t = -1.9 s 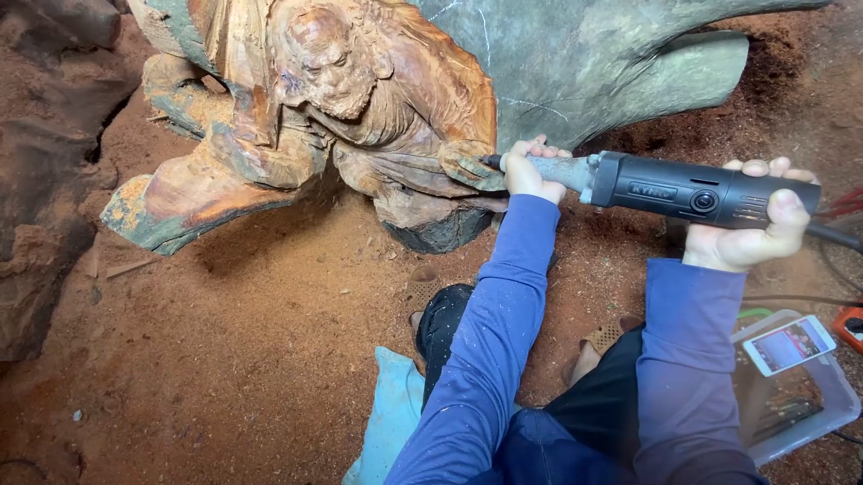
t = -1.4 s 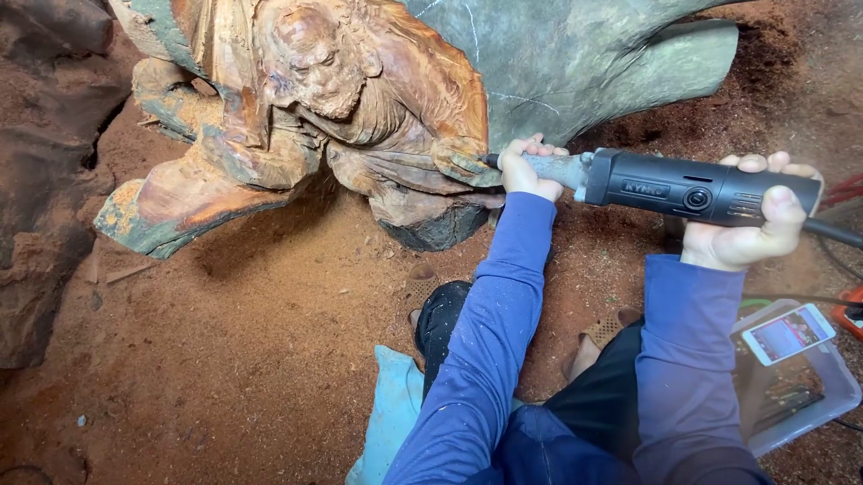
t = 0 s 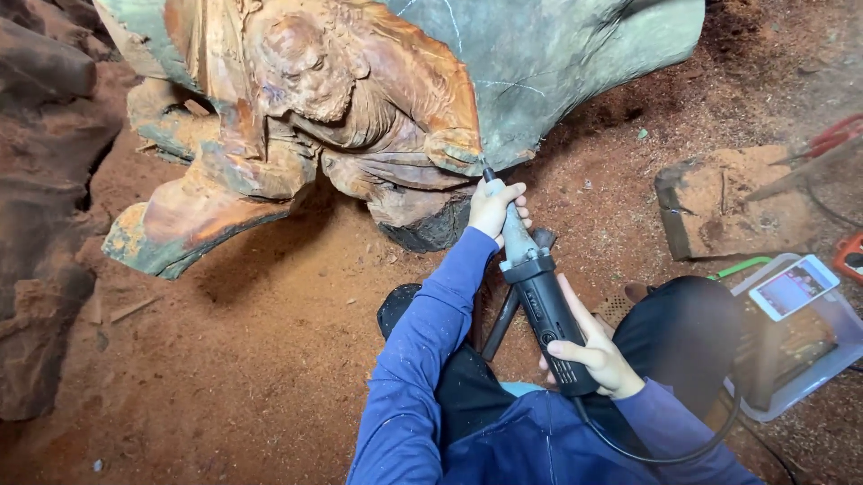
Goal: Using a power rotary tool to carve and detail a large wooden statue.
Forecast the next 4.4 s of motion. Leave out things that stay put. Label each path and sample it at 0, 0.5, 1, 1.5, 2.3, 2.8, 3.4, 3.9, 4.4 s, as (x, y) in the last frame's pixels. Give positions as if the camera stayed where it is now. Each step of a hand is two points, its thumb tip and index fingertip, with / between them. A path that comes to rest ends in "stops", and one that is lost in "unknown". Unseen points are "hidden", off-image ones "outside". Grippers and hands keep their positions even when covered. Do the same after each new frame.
black and grey corded rotary grinder: (537, 286) (536, 280) (537, 273) (538, 267) (545, 267) (547, 271) (536, 269) (525, 283) (519, 285)
left hand: (517, 187)/(505, 179) (517, 186)/(501, 184) (513, 179)/(501, 183) (506, 175)/(498, 179) (501, 174)/(492, 178) (498, 180)/(481, 187) (489, 186)/(485, 191) (496, 201)/(497, 189) (484, 209)/(479, 190)
right hand: (555, 351)/(559, 277) (550, 340)/(557, 264) (559, 334)/(558, 260) (562, 327)/(558, 252) (570, 330)/(562, 250) (575, 332)/(564, 253) (567, 336)/(567, 260) (556, 349)/(557, 297) (533, 354)/(538, 301)

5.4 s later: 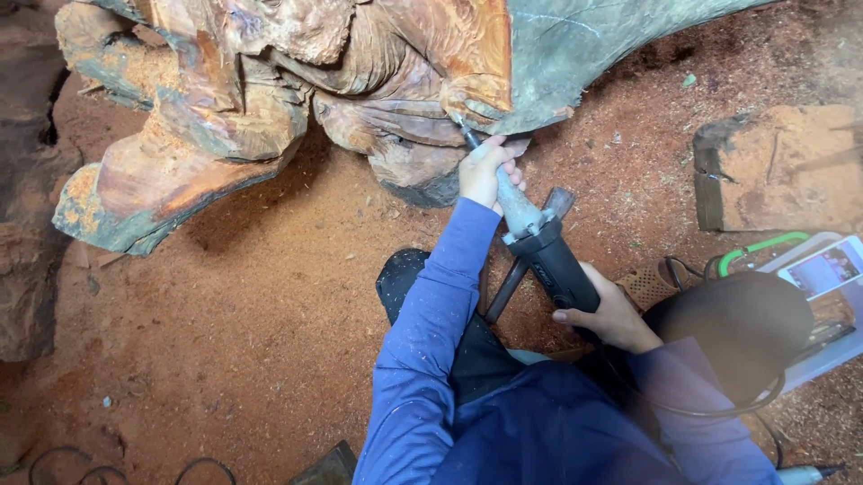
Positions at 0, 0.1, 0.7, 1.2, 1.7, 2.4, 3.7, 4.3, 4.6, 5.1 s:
black and grey corded rotary grinder: (538, 241) (539, 242) (533, 234) (576, 142) (574, 113) (586, 109) (560, 120) (549, 128) (557, 129) (574, 138)
left hand: (509, 152)/(500, 135) (511, 151)/(499, 135) (506, 151)/(498, 137) (490, 73)/(508, 57) (480, 57)/(483, 54) (489, 61)/(492, 59) (475, 50)/(482, 42) (470, 66)/(470, 71) (473, 58)/(474, 52) (495, 50)/(509, 35)
right hand: (553, 315)/(558, 264) (553, 316)/(556, 266) (553, 313)/(554, 259) (657, 223)/(637, 148) (676, 206)/(655, 122) (704, 194)/(671, 114) (618, 231)/(639, 143) (614, 230)/(633, 146) (617, 236)/(632, 149) (640, 241)/(633, 160)

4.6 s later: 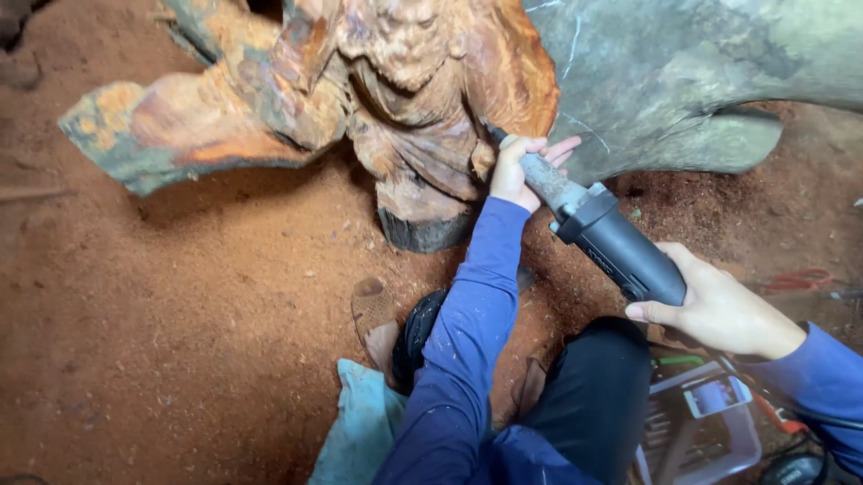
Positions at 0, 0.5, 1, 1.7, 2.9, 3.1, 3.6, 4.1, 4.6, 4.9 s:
black and grey corded rotary grinder: (595, 222) (601, 234) (565, 309) (565, 294) (567, 300) (573, 295) (602, 274) (594, 279) (548, 311) (550, 309)
left hand: (536, 147)/(535, 144) (561, 149)/(566, 143) (577, 225)/(573, 226) (546, 212)/(548, 211) (548, 216)/(545, 218) (552, 212)/(549, 216) (554, 197)/(556, 192) (553, 204)/(555, 199) (532, 235)/(528, 223) (535, 231)/(533, 228)
right hand: (636, 317)/(649, 255) (639, 329)/(637, 265) (570, 396)/(567, 331) (583, 375)/(575, 325) (583, 380)/(582, 336) (593, 376)/(591, 332) (646, 365)/(635, 322) (628, 365)/(622, 314) (558, 385)/(565, 334) (561, 388)/(565, 340)

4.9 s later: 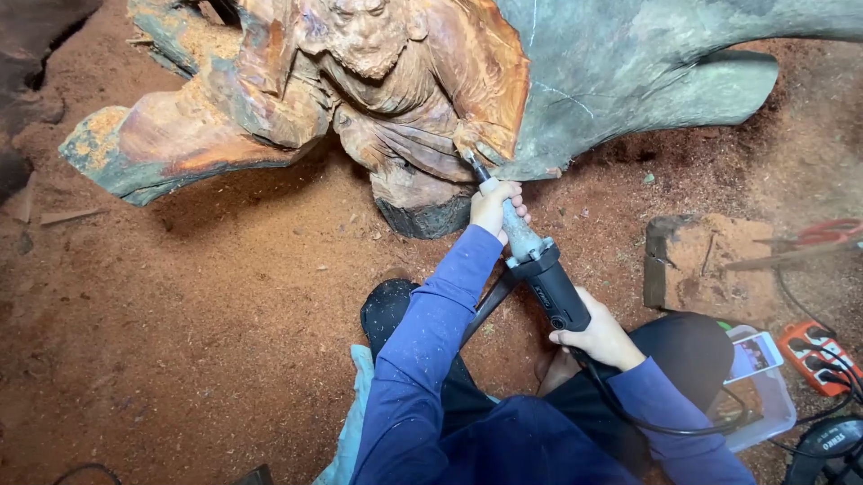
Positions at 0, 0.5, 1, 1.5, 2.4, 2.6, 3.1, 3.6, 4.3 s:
left hand: (518, 187)/(517, 184) (517, 191)/(517, 183) (516, 199)/(517, 176) (511, 200)/(519, 179) (518, 208)/(522, 184) (519, 208)/(521, 184) (517, 211)/(519, 189) (517, 206)/(514, 188) (521, 192)/(511, 188)
right hand: (548, 342)/(553, 296) (552, 339)/(553, 294) (530, 338)/(546, 293) (515, 333)/(534, 289) (515, 339)/(536, 295) (522, 343)/(539, 299) (532, 341)/(545, 295) (536, 348)/(542, 307) (545, 347)/(550, 305)

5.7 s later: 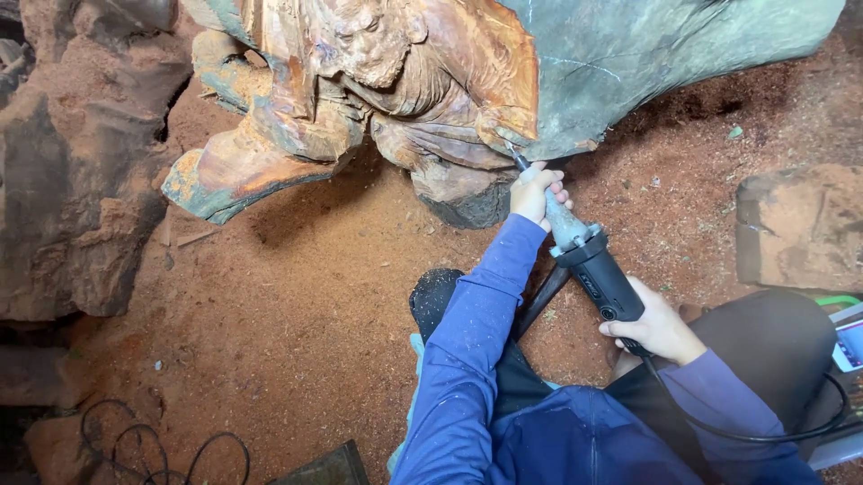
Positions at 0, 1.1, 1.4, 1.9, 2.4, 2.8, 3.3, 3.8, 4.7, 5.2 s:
black and grey corded rotary grinder: (585, 257) (584, 261) (583, 259) (586, 260) (591, 255) (600, 259) (574, 237) (578, 235) (557, 229) (556, 235)
left hand: (557, 174)/(544, 157) (562, 181)/(548, 163) (560, 182)/(549, 163) (562, 181)/(550, 160) (561, 179)/(554, 156) (570, 179)/(560, 158) (537, 156)/(528, 160) (543, 154)/(532, 163) (534, 154)/(541, 136) (534, 161)/(543, 142)
right hand: (602, 328)/(604, 286) (601, 337)/(605, 294) (602, 335)/(606, 292) (606, 337)/(609, 291) (603, 337)/(613, 292) (610, 337)/(622, 287) (591, 309)/(606, 232) (598, 310)/(610, 236) (561, 298)/(584, 253) (554, 299)/(579, 258)

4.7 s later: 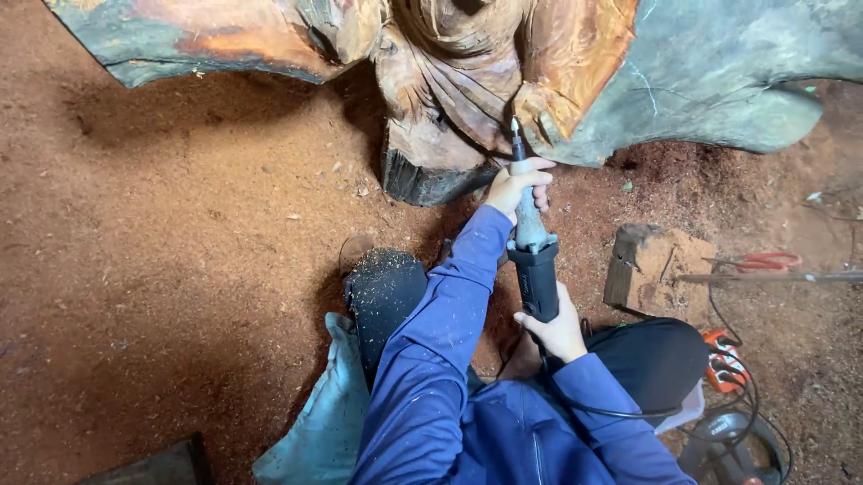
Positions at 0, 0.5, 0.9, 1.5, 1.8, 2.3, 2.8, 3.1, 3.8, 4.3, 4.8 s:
black and grey corded rotary grinder: (533, 252) (532, 257) (532, 257) (532, 256) (534, 255) (532, 254) (530, 256) (531, 255) (531, 259) (517, 261) (517, 261)
left hand: (548, 177)/(552, 161) (548, 183)/(554, 167) (545, 180)/(550, 165) (547, 181)/(551, 166) (548, 182)/(552, 166) (550, 180)/(556, 165) (545, 183)/(556, 165) (548, 181)/(556, 163) (538, 172)/(531, 157) (539, 177)/(536, 156) (538, 179)/(540, 157)
right hand: (512, 316)/(539, 279) (505, 315)/(533, 282) (509, 320)/(535, 283) (509, 320)/(534, 285) (511, 318)/(535, 283) (508, 315)/(535, 281) (505, 313)/(534, 278) (503, 315)/(531, 283) (533, 356)/(562, 278) (503, 347)/(534, 283) (501, 346)/(529, 282)

